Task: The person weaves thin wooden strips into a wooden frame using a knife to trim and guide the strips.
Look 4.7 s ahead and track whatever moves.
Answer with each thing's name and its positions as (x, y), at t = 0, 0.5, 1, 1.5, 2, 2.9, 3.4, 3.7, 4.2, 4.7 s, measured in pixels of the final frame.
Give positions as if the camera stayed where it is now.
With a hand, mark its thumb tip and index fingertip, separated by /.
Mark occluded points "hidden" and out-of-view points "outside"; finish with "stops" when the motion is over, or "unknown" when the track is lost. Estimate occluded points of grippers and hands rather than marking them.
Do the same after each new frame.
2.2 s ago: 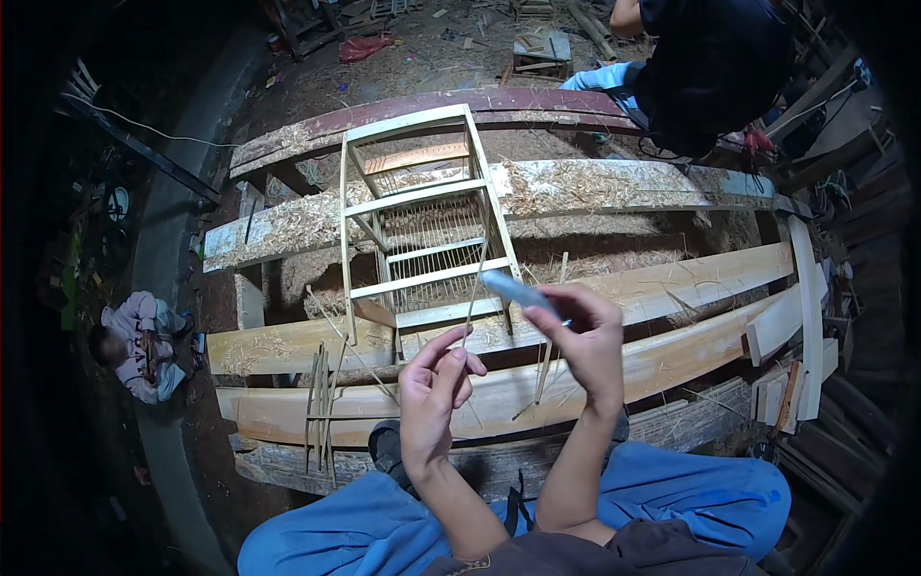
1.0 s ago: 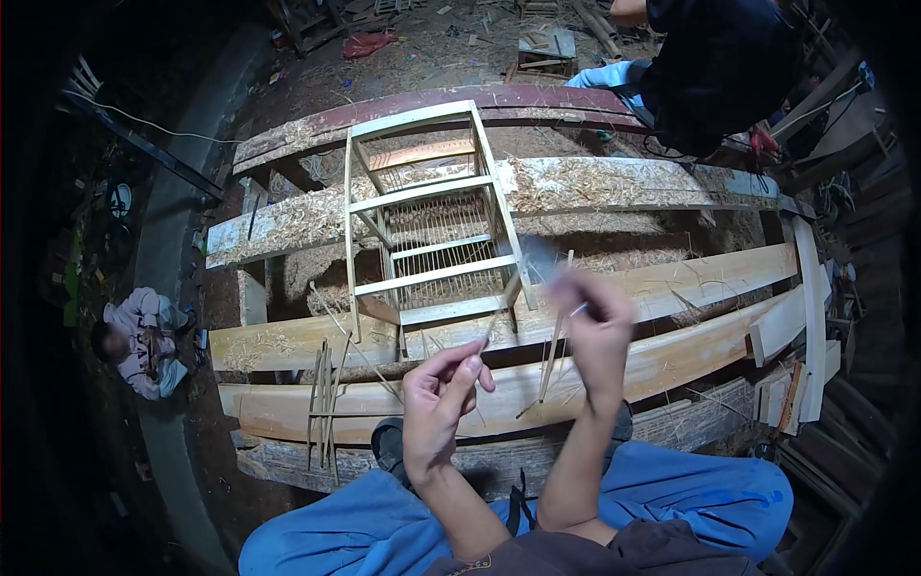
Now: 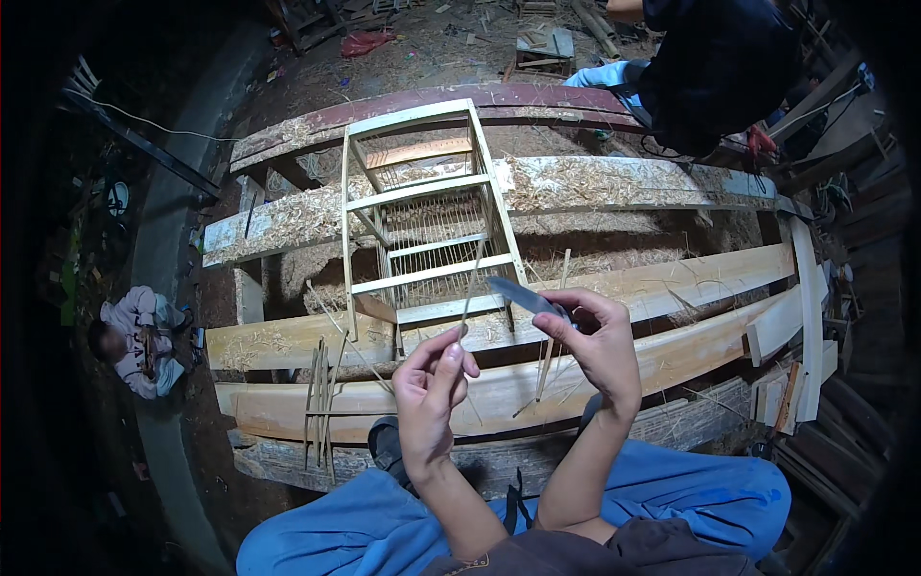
small knife with steel blade: (532, 301) (494, 358) (505, 329) (592, 254) (493, 353) (484, 364) (481, 344) (519, 280) (610, 238) (490, 328)
thin wooden strip: (471, 288) (492, 299) (497, 289) (504, 294) (510, 297) (498, 303) (491, 284) (486, 309) (478, 297) (478, 290)
left hand: (456, 349)/(463, 328) (477, 355)/(480, 330) (476, 351)/(478, 327) (473, 354)/(482, 338) (475, 356)/(481, 338) (472, 359)/(478, 340) (465, 350)/(476, 331) (459, 357)/(471, 345) (447, 358)/(456, 347) (459, 346)/(464, 334)
right hand: (534, 325)/(540, 301) (499, 358)/(496, 334) (510, 344)/(511, 315) (585, 274)/(593, 259) (497, 354)/(499, 334) (488, 377)/(492, 348) (492, 337)/(507, 316) (523, 298)/(542, 283) (596, 252)/(612, 256) (489, 343)/(504, 327)

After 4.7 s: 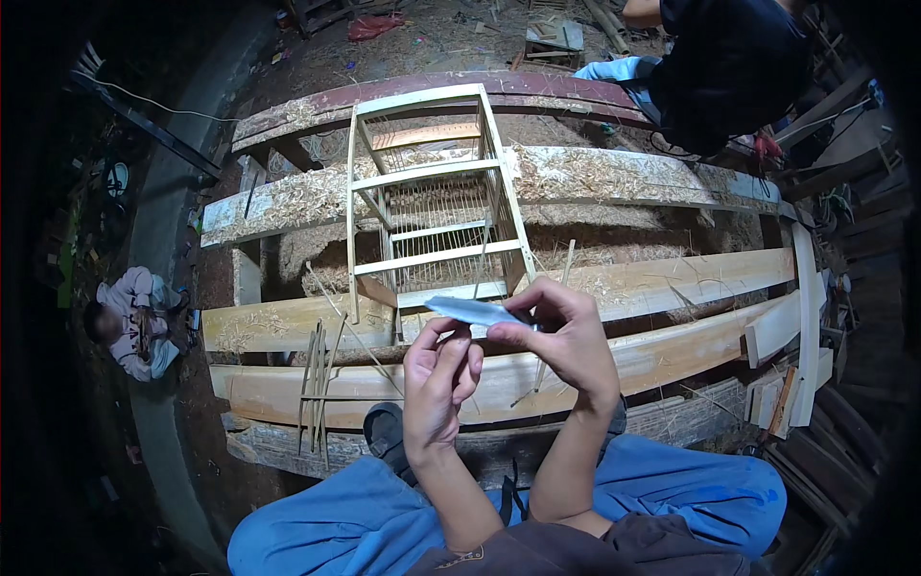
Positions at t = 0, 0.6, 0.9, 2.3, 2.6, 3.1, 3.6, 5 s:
small knife with steel blade: (489, 315) (500, 320) (578, 250) (489, 336) (575, 249) (539, 259) (538, 293) (475, 319)
thin wooden strip: (478, 276) (491, 283) (507, 300) (496, 288) (489, 283) (509, 294) (461, 311) (492, 225)
left hand: (457, 334)/(462, 321) (469, 347)/(471, 324) (474, 351)/(480, 336) (467, 343)/(473, 331) (462, 336)/(471, 324) (474, 332)/(475, 317) (443, 318)/(442, 310) (477, 326)/(473, 303)
right hand: (488, 332)/(504, 315) (500, 344)/(513, 321) (574, 274)/(586, 269) (502, 325)/(512, 307) (564, 266)/(579, 262) (524, 287)/(542, 256) (533, 318)/(533, 308) (474, 334)/(497, 309)

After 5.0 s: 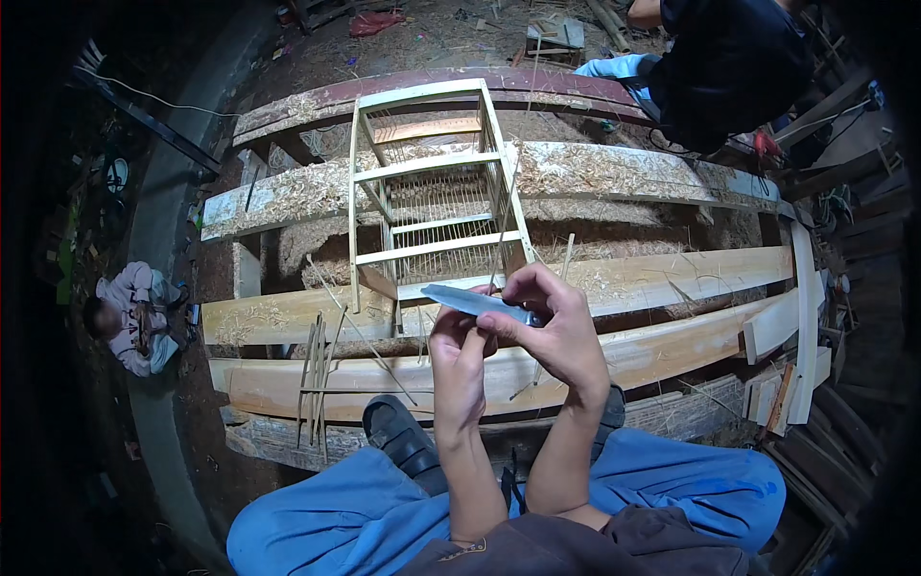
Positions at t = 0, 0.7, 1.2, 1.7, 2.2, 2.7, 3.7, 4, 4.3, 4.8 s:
small knife with steel blade: (488, 305) (589, 250) (508, 308) (506, 292) (480, 314) (583, 250) (496, 307) (490, 322) (496, 330) (606, 247)
thin wooden strip: (507, 216) (522, 215) (550, 225) (547, 227) (535, 229) (540, 259) (538, 226) (542, 225) (547, 235) (508, 273)
left hand: (489, 312)/(487, 291) (480, 320)/(481, 302) (489, 330)/(494, 303) (491, 316)/(496, 299) (484, 323)/(485, 298) (476, 335)/(487, 317) (495, 335)/(497, 326) (489, 332)/(485, 314) (489, 346)/(492, 316) (466, 335)/(471, 318)
right hand: (486, 319)/(510, 296) (585, 269)/(602, 286) (511, 308)/(544, 309) (504, 306)/(545, 316) (475, 334)/(530, 325) (574, 271)/(607, 295) (488, 326)/(508, 303) (480, 339)/(500, 303) (490, 348)/(505, 304) (586, 260)/(600, 254)

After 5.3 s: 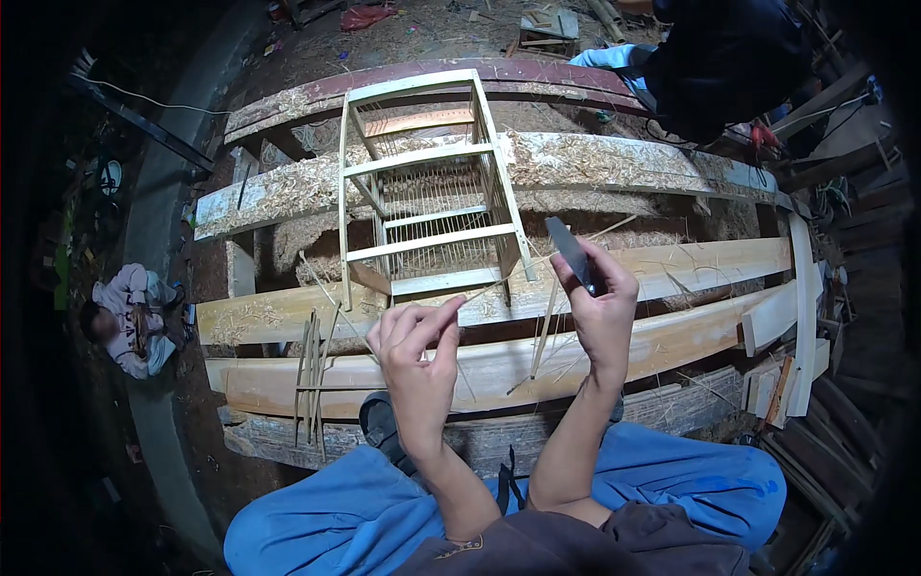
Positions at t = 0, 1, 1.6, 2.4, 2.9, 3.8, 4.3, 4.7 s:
small knife with steel blade: (574, 256) (509, 272) (500, 292) (502, 315) (556, 250) (564, 237) (549, 245) (543, 245)
thin wooden strip: (532, 265) (386, 280) (483, 297) (532, 235) (512, 255) (517, 267) (509, 288) (503, 296)
left hand: (443, 329)/(451, 301) (457, 292)/(457, 282) (470, 305)/(474, 292) (482, 338)/(487, 313) (460, 329)/(463, 314) (456, 336)/(460, 329) (476, 336)/(484, 327) (486, 328)/(491, 312)
right hand: (554, 266)/(561, 244) (488, 301)/(485, 291) (502, 314)/(495, 283) (501, 335)/(501, 300) (546, 274)/(555, 251) (539, 254)/(535, 253) (516, 267)/(516, 276) (511, 270)/(510, 278)

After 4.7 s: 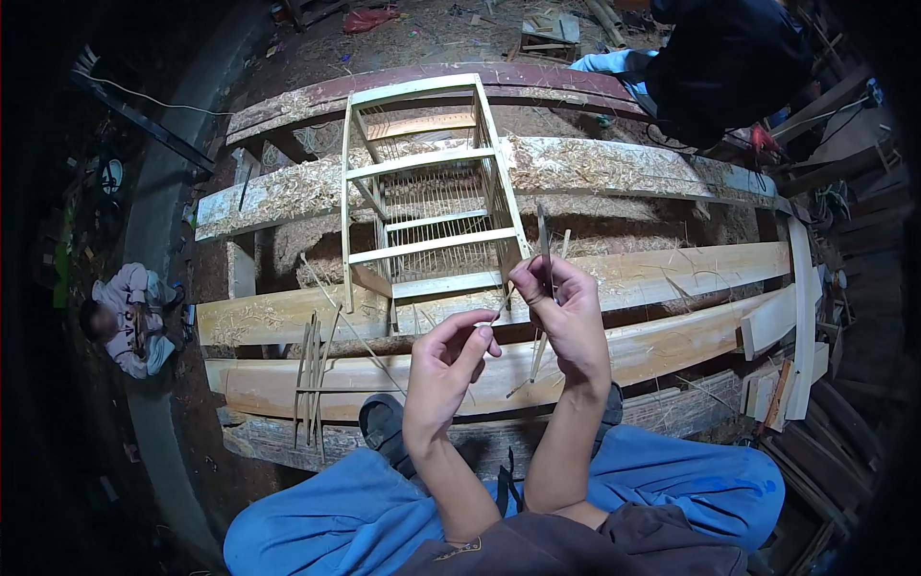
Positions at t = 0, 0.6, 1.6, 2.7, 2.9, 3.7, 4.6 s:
small knife with steel blade: (545, 249) (481, 326) (610, 229) (508, 285) (491, 306) (615, 235) (490, 315)
thin wooden strip: (505, 300) (498, 273) (496, 295) (492, 297) (494, 290) (442, 307) (496, 293)
left hand: (488, 331)/(493, 315) (472, 337)/(473, 305) (458, 344)/(463, 330) (481, 321)/(487, 304) (478, 326)/(482, 306) (433, 335)/(436, 317) (470, 340)/(478, 324)
right hand: (513, 274)/(513, 281) (475, 342)/(475, 295) (588, 251)/(591, 238) (496, 311)/(494, 280) (487, 327)/(484, 293) (607, 249)/(614, 231) (480, 333)/(492, 303)

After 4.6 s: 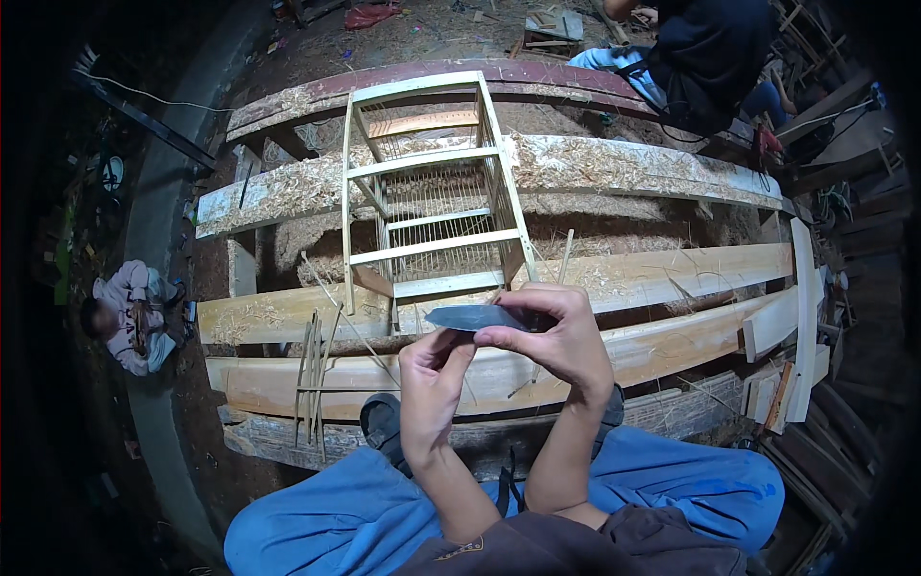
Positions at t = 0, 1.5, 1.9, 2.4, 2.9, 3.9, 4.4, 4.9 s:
small knife with steel blade: (491, 318) (487, 330) (617, 241) (483, 318) (590, 262) (478, 325) (668, 254) (495, 286)
thin wooden strip: (497, 295) (490, 304) (444, 309) (482, 292) (480, 305) (473, 310) (421, 324) (463, 298)
left hand: (471, 343)/(479, 327) (466, 351)/(471, 318) (434, 341)/(438, 317) (464, 332)/(466, 307) (467, 332)/(472, 313) (468, 347)/(476, 336) (431, 353)/(432, 332) (461, 319)/(462, 294)
right hand: (480, 337)/(493, 306) (481, 346)/(493, 315) (603, 256)/(609, 249) (474, 333)/(481, 306) (554, 278)/(562, 260) (473, 349)/(478, 313) (609, 253)/(612, 246) (493, 304)/(495, 278)

